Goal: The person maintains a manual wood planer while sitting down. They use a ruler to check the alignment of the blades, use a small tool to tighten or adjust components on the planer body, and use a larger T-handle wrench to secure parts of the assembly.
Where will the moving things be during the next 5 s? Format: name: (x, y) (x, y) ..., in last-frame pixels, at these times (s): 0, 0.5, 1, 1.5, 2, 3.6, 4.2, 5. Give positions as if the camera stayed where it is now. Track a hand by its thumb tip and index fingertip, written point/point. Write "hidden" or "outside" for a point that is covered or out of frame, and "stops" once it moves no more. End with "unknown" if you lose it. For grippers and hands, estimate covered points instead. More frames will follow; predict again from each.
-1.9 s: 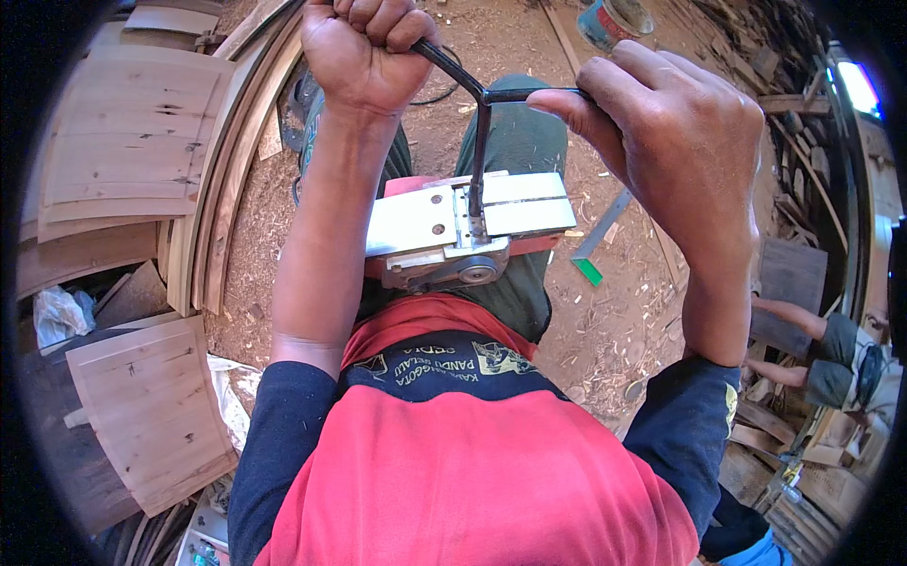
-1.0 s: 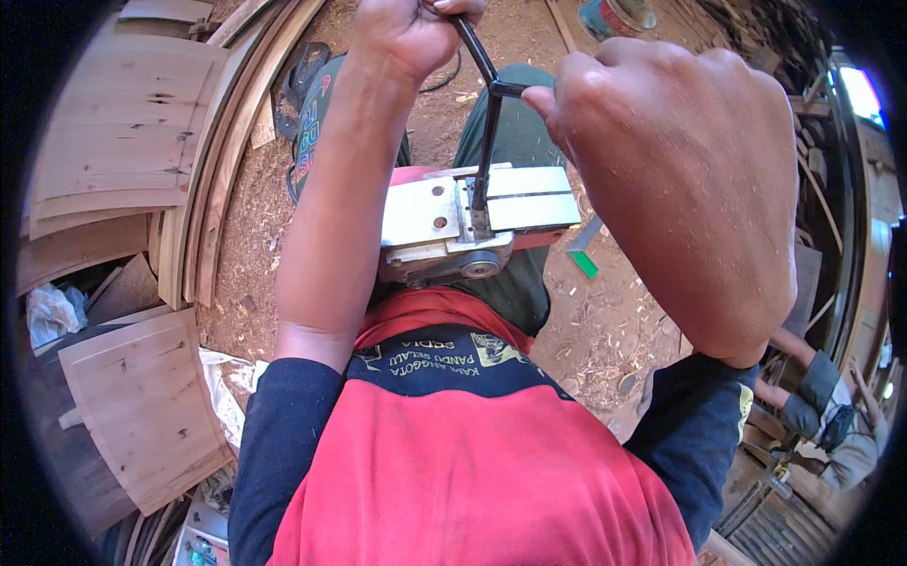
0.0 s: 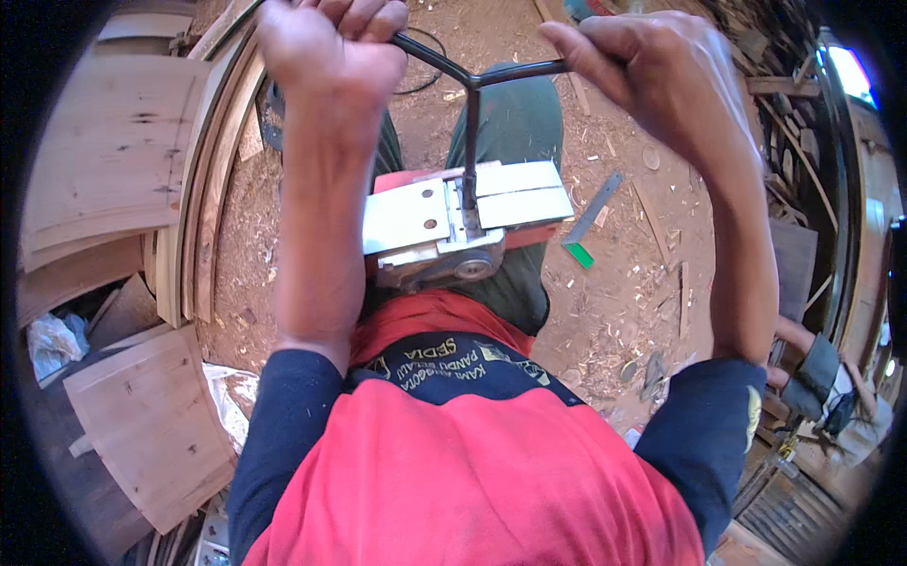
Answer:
red electric wood planer with silver sole: (451, 219) (451, 219) (451, 219) (446, 224) (441, 224) (430, 225) stops
black Y-shaped socket wrench: (473, 82) (481, 83) (488, 84) (673, 57) (549, 169) hidden hidden (573, 157)
left hand: outside/(298, 6) outside/(458, 57) (490, 236)/(473, 108) (466, 293)/(460, 254) (455, 289)/(460, 265) (478, 285)/(459, 267) (475, 282)/(463, 264) (474, 285)/(466, 263)
right hand: (549, 40)/(598, 57) (491, 110)/(488, 71) (449, 134)/(441, 123) (656, 57)/(638, 29) (539, 173)/(539, 172) (479, 179)/(467, 175) (464, 187)/(461, 175) (473, 237)/(473, 221)

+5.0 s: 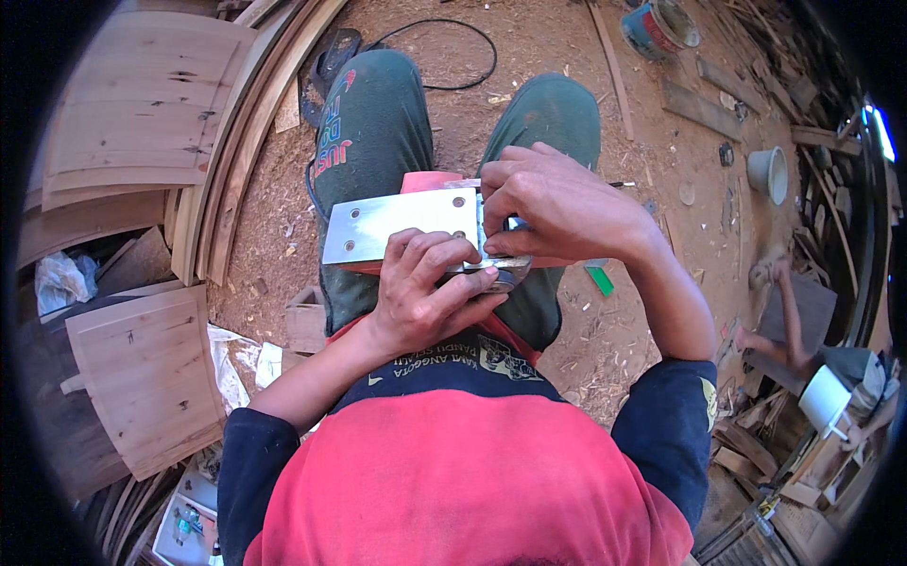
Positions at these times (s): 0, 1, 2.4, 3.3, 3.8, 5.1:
black Y-shaped socket wrench: (618, 184) (618, 184) (608, 180) (596, 82) (532, 129) (714, 102)
left hand: (493, 298)/(488, 276) (486, 298)/(481, 280) (472, 299)/(485, 282) (485, 289)/(497, 268) stops
right hand: (500, 250)/(503, 234) (491, 246)/(504, 233) (606, 175)/(615, 173) (563, 62)/(572, 46) (498, 114)/(503, 103) (723, 69)/(703, 92)

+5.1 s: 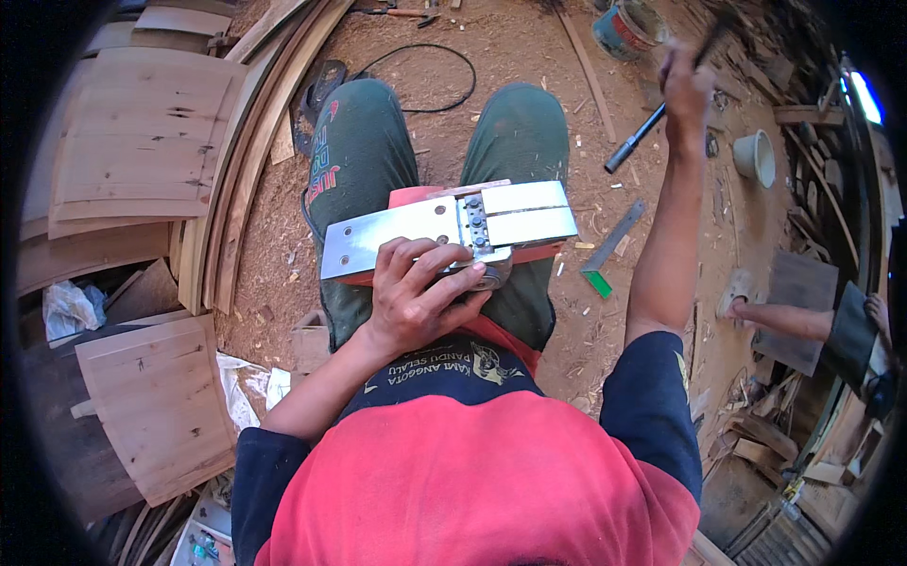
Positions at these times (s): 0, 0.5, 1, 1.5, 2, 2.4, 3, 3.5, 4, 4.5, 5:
black Y-shaped socket wrench: (680, 88) (586, 211) (588, 230) stops
left hand: (477, 292)/(477, 272) (482, 297)/(468, 279) (486, 293)/(461, 280) (487, 295)/(465, 279) (486, 296)/(465, 279) (484, 295)/(465, 279) (485, 296)/(460, 278) (483, 298)/(462, 282) (483, 302)/(461, 287) stops
right hand: (685, 54)/(670, 81) (581, 203)/(588, 203) (485, 174)/(465, 171) (495, 209)/(476, 218) (500, 215)/(481, 213) (500, 216)/(480, 213) (498, 223)/(469, 224) (508, 233)/(474, 232) (510, 250)/(476, 237) (501, 239)/(477, 243) (508, 238)/(482, 226)

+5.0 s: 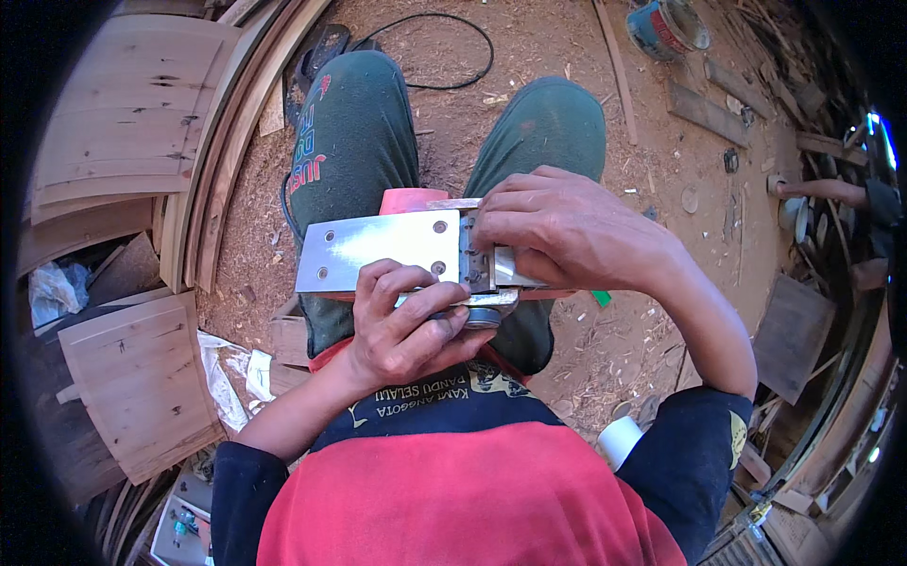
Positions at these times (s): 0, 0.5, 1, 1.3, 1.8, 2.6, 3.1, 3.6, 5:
right hand: (514, 260)/(486, 244) (506, 255)/(473, 243) (499, 260)/(471, 258) (506, 285)/(467, 262) (509, 265)/(480, 253) (513, 262)/(481, 253) (512, 274)/(487, 257) (518, 285)/(493, 259) (522, 272)/(493, 256)

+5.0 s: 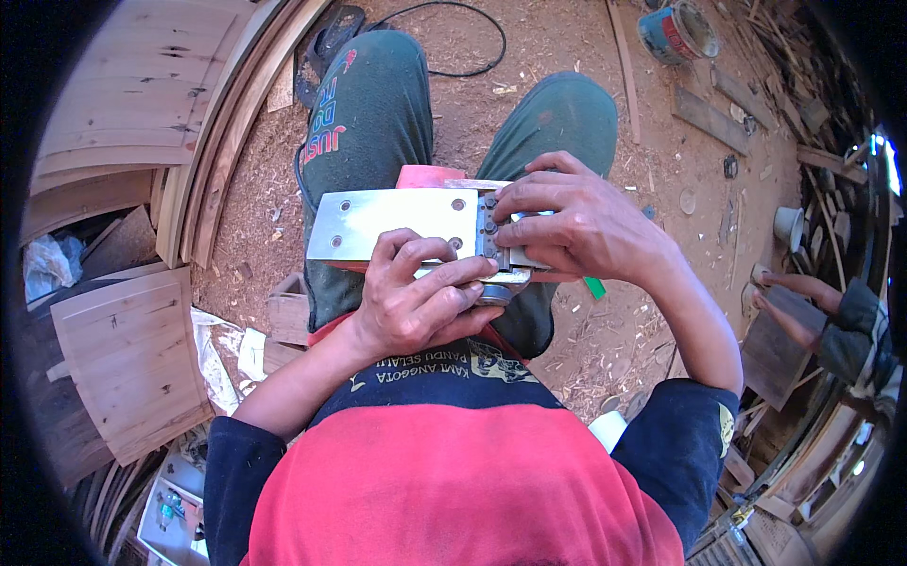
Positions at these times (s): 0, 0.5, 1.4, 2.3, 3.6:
red electric wood planer with silver sole: (455, 229) (456, 230) (456, 228) (454, 232) (473, 231)
steel try square ruler with green handle: (594, 284) (594, 284) (594, 284) (594, 284) (617, 244)
left hand: (488, 306)/(467, 294) (488, 305)/(471, 290) (488, 307)/(472, 290) (481, 305)/(471, 292) (449, 305)/(432, 283)
right hand: (531, 254)/(503, 237) (508, 197)/(495, 185) (504, 217)/(502, 202) (492, 251)/(499, 232) (624, 215)/(628, 218)

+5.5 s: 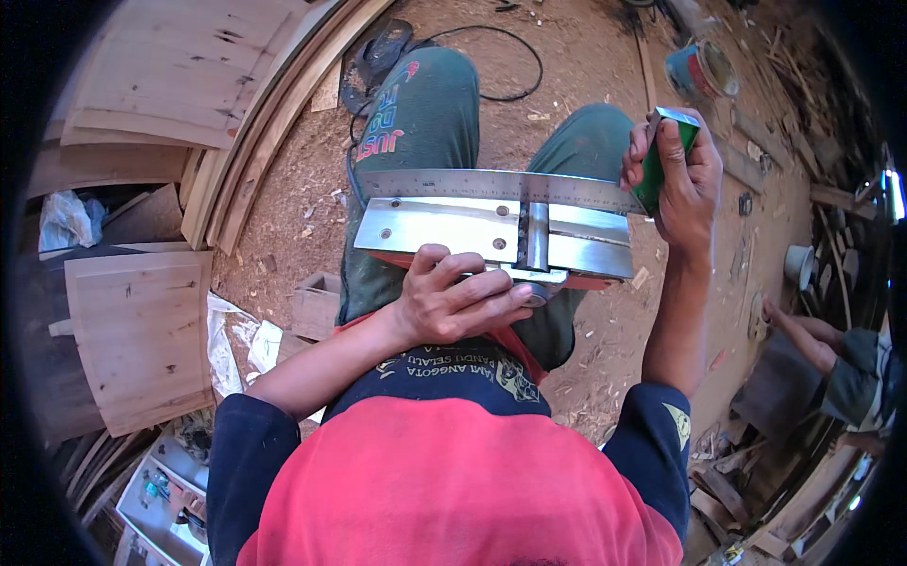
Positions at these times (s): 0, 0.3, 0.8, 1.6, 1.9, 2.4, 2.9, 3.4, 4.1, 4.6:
steel try square ruler with green handle: (531, 187) (532, 189) (532, 195) (531, 195) (531, 195) (530, 193) (531, 193) (541, 233) (536, 241) (536, 242)
right hand: (666, 124)/(646, 119) (670, 130)/(650, 125) (670, 142)/(651, 140) (665, 141)/(646, 137) (665, 143)/(646, 139) (662, 143)/(647, 139) (661, 144)/(643, 136) (707, 184)/(682, 164) (693, 190)/(671, 175) (690, 196)/(668, 181)

